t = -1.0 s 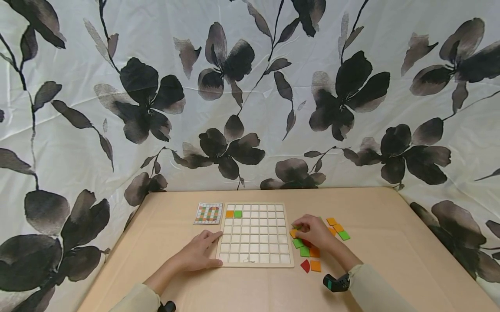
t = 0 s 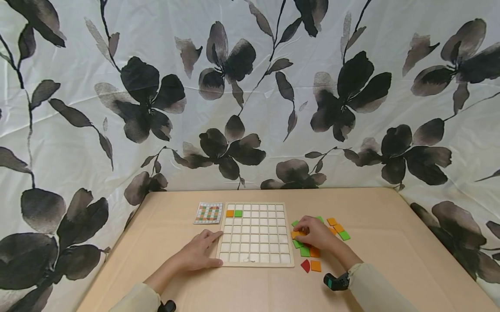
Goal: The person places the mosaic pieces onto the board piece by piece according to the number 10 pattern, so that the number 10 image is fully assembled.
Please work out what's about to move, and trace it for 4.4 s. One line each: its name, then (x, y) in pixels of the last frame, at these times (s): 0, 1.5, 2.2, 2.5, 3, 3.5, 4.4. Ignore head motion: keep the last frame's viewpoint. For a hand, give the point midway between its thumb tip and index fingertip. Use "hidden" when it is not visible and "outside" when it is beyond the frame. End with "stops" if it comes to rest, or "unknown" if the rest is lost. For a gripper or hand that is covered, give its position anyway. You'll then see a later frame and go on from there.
orange square tile: (295, 234) (290, 229) (288, 231) (288, 232) (281, 231) (273, 229) (263, 225)
right hand: (293, 237) (282, 233) (286, 235) (285, 235) (280, 234) (272, 232) (259, 229)

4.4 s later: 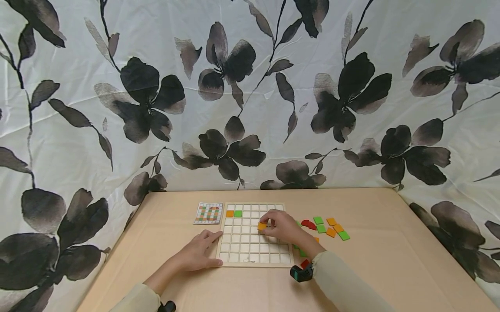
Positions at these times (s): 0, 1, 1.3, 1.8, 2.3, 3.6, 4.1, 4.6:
orange square tile: (263, 226) (251, 224) (247, 223) (243, 223) (240, 225) stops
right hand: (259, 229) (248, 227) (244, 226) (240, 226) (237, 227) (235, 223) (239, 223) (249, 222)

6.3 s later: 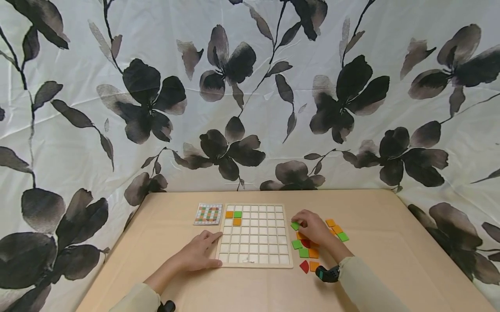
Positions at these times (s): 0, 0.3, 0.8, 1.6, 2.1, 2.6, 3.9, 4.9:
green square tile: (295, 226) (295, 227) (295, 226) (277, 222) (264, 225) (255, 226) (241, 226) (240, 232)
right hand: (294, 226) (293, 228) (293, 229) (275, 225) (262, 227) (251, 229) (239, 227) (242, 231)

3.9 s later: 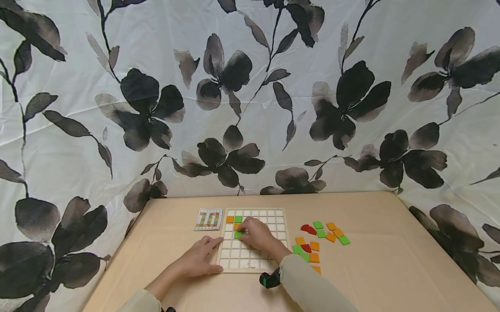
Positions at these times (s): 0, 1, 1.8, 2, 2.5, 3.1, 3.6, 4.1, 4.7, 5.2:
right hand: (236, 236) (239, 241) (251, 239) (255, 240) (262, 241) (271, 241) (279, 242) (289, 244) (300, 249) (298, 249)

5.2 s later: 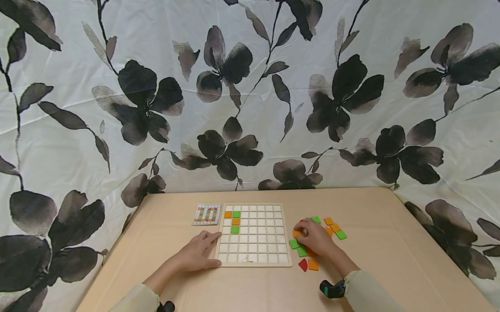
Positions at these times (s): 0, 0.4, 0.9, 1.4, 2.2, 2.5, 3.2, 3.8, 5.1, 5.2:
orange square tile: (297, 234) (297, 234) (295, 234) (289, 233) (271, 234) (265, 234) (253, 237) (244, 238) (233, 239) (233, 239)
right hand: (294, 237) (294, 237) (292, 237) (285, 235) (268, 237) (261, 238) (250, 239) (241, 241) (232, 242) (232, 242)

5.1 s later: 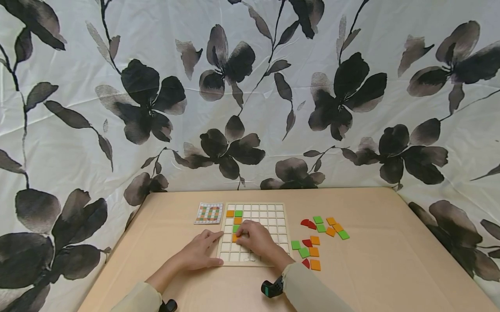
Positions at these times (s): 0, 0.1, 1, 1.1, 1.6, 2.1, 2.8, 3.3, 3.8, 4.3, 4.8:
right hand: (234, 241) (234, 241) (239, 239) (240, 238) (247, 238) (255, 237) (273, 239) (286, 242) (291, 247) stops

